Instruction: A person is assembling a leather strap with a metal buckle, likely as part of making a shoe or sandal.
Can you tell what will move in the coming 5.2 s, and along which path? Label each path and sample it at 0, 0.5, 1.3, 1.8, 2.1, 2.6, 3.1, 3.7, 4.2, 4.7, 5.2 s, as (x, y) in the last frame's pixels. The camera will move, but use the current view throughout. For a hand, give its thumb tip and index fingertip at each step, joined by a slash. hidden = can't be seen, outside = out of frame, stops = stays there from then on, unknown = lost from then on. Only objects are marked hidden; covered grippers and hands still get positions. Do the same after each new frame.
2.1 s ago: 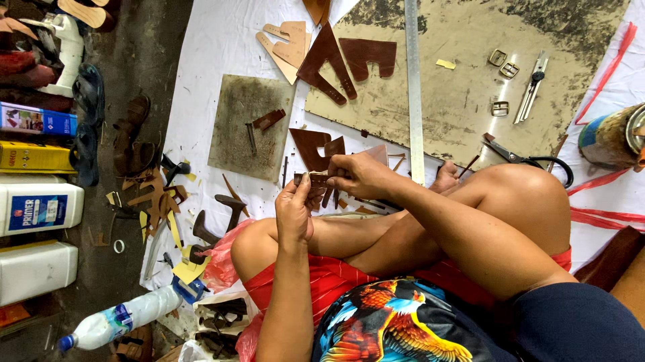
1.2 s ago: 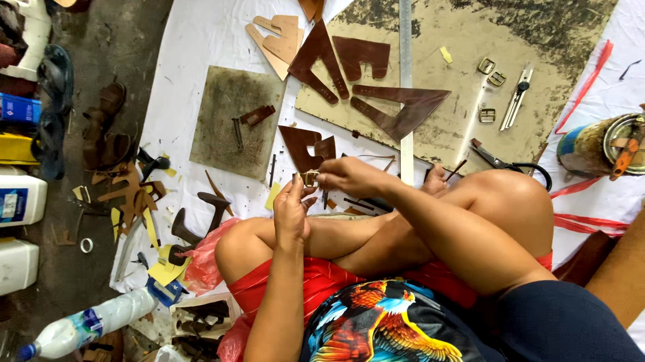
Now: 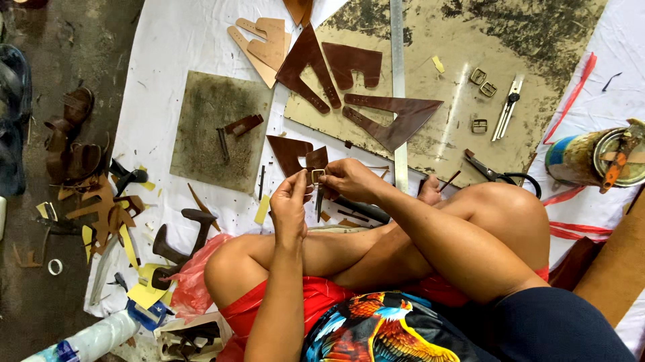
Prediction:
brass buckle with short leather strap attached: (316, 177) (313, 153) (356, 126) stops
brass buckle: (479, 126) (479, 126) (479, 126) (479, 126) (479, 126) (479, 126) (479, 126) (474, 119) (339, 137) (332, 150) (315, 147)
short brown leather strap: (245, 124) (245, 124) (253, 123) (243, 128) (243, 128) (242, 125) (435, 73) (416, 89) (382, 113) (357, 137) (346, 127)
left hand: (303, 173)/(306, 171) (307, 145)/(305, 146) (255, 130)/(247, 123) (247, 140)/(242, 137) (249, 146)/(245, 144) (243, 137)/(242, 138) (406, 116)/(411, 114) (466, 130)/(461, 123) (326, 137)/(324, 136) (325, 162)/(298, 136) (304, 146)/(308, 146)
right hand: (321, 181)/(324, 191) (337, 180)/(343, 172) (349, 188)/(355, 178) (343, 191)/(352, 179) (342, 194)/(349, 179) (337, 173)/(340, 168) (406, 88)/(399, 86) (396, 106)/(389, 96) (363, 126)/(358, 117) (334, 150)/(333, 151) (343, 137)/(332, 137)

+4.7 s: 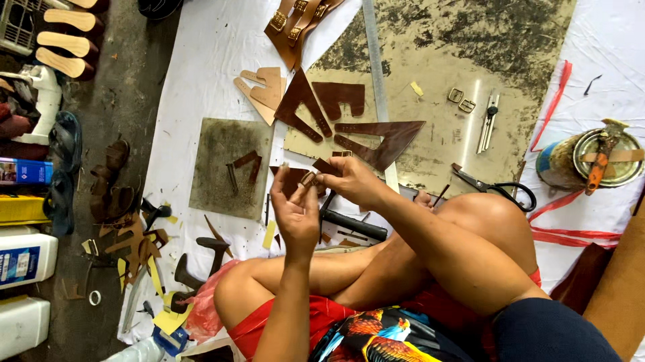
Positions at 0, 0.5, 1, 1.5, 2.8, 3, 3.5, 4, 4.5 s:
short brown leather strap: (326, 167) (321, 159) (314, 178) (312, 179) (312, 185) (308, 187) (313, 180) (318, 182) (327, 179)
left hand: (309, 190)/(284, 169) (293, 177)/(298, 176) (300, 183)/(304, 169) (303, 184)/(305, 176) (303, 184)/(304, 174) (305, 185)/(307, 175) (304, 185)/(310, 174) (314, 188)/(317, 180) (314, 192)/(317, 181)
right hand: (314, 178)/(315, 180) (326, 167)/(317, 167) (316, 178)/(314, 174) (317, 186)/(313, 179) (314, 179)/(310, 182) (317, 184)/(308, 180) (321, 189)/(321, 184) (319, 199)/(326, 196) (318, 192)/(322, 186)

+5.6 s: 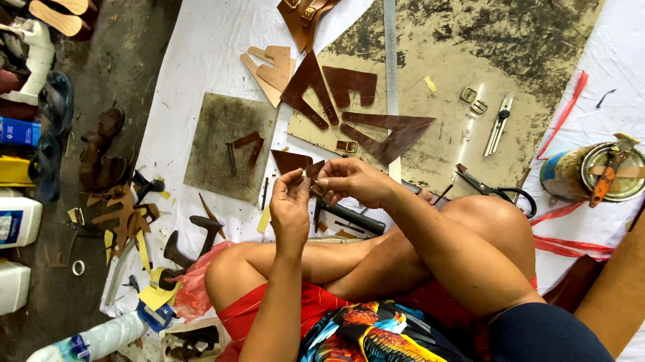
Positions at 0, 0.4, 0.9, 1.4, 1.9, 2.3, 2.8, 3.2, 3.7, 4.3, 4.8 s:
brass buckle: (312, 184) (313, 177) (311, 179) (312, 181) (310, 184) (308, 191) (306, 198) (306, 201) (304, 201) (300, 190) (303, 186)
short brown leather strap: (319, 186) (317, 181) (315, 181) (316, 182) (315, 185) (311, 189) (309, 196) (310, 196) (309, 196) (308, 187) (310, 185)
left hand: (306, 180)/(302, 172) (308, 180)/(309, 182) (303, 179)/(307, 186) (302, 180)/(308, 186) (301, 181)/(305, 187) (304, 194)/(299, 194) (296, 203)/(305, 203) (298, 202)/(303, 204) (296, 203)/(301, 206) (298, 195)/(293, 194) (307, 190)/(305, 184)
right hand: (319, 182)/(318, 181) (321, 173)/(321, 169) (320, 173)/(318, 167) (319, 176)/(317, 174) (321, 187)/(322, 182) (311, 190)/(315, 188) (313, 190)/(300, 186) (314, 189)/(309, 192) (312, 187)/(311, 192) (317, 181)/(316, 168) (311, 189)/(312, 181)

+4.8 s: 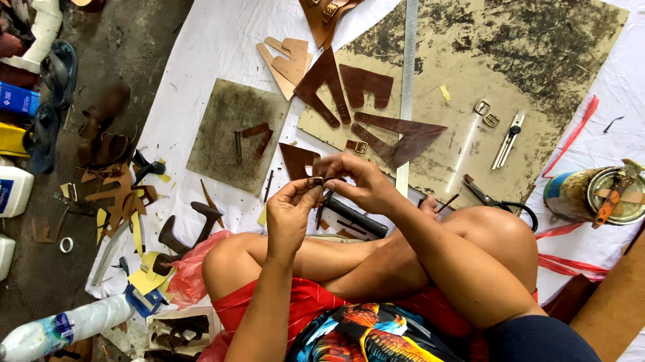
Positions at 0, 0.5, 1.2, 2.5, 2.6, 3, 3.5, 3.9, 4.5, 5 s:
right hand: (324, 184)/(325, 177) (327, 182)/(329, 180) (326, 183)/(327, 184) (327, 178)/(321, 183) (327, 178)/(321, 183) (322, 184)/(318, 182) (320, 185)/(317, 186) (321, 184)/(319, 186) (319, 187)/(316, 190) (324, 192)/(322, 192)

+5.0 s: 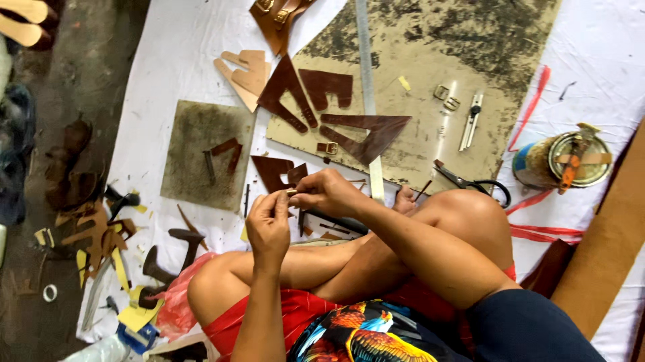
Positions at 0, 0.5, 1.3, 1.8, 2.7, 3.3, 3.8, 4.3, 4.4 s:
brass buckle: (290, 192) (288, 179) (322, 140) (328, 150) stops
short brown leather strap: (293, 194) (290, 186) (325, 145) (326, 152) stops
brass buckle: (441, 93) (441, 93) (441, 93) (441, 93) (297, 192) (238, 197) (233, 195) (251, 196) (253, 195)
short brown leather strap: (235, 158) (235, 158) (235, 158) (235, 158) (235, 158) (232, 162) (228, 161) (276, 183) (274, 185)
left hand: (282, 193)/(289, 192) (289, 179)/(291, 182) (333, 142)/(324, 137) (435, 110)/(432, 97) (302, 192)/(300, 189) (238, 197)/(244, 198) (238, 194)/(233, 192) (251, 195)/(246, 191) (252, 195)/(247, 190)
right hand: (296, 199)/(294, 199) (326, 149)/(326, 156) (350, 118)/(346, 120) (331, 150)/(332, 150) (315, 156)/(316, 156) (240, 156)/(237, 152) (244, 165)/(242, 156) (287, 188)/(280, 172) (285, 189)/(275, 175)

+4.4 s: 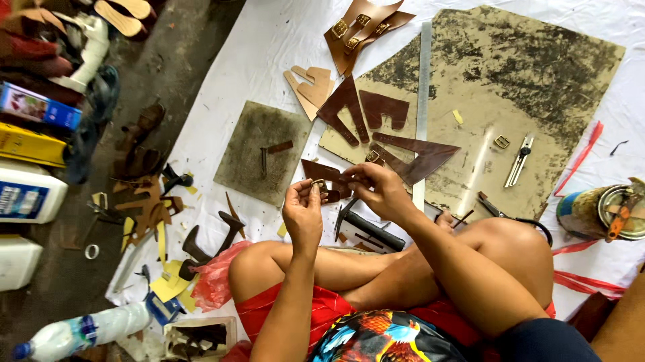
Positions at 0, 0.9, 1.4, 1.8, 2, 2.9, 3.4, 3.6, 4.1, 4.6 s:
brass buckle: (319, 186) (347, 186) (349, 187) (352, 191) (351, 194) (354, 194) (351, 192) (351, 193) (349, 195) (357, 207)
short brown leather strap: (343, 179) (349, 185) (348, 187) (345, 190) (345, 193) (351, 197) (353, 187) (352, 188) (348, 190) (355, 208)
left hand: (315, 187)/(311, 183) (336, 186)/(332, 182) (339, 187)/(334, 183) (339, 193)/(340, 185) (340, 195)/(342, 189) (343, 196)/(348, 188) (343, 193)/(346, 188) (342, 193)/(344, 187) (345, 195)/(335, 181) (352, 207)/(336, 176)
right hand: (351, 185)/(346, 171) (353, 194)/(349, 186) (353, 195)/(348, 192) (361, 180)/(354, 188) (361, 185)/(356, 182) (355, 200)/(361, 196) (353, 198)/(357, 192) (354, 200)/(354, 191) (349, 196)/(346, 181) (353, 206)/(352, 207)

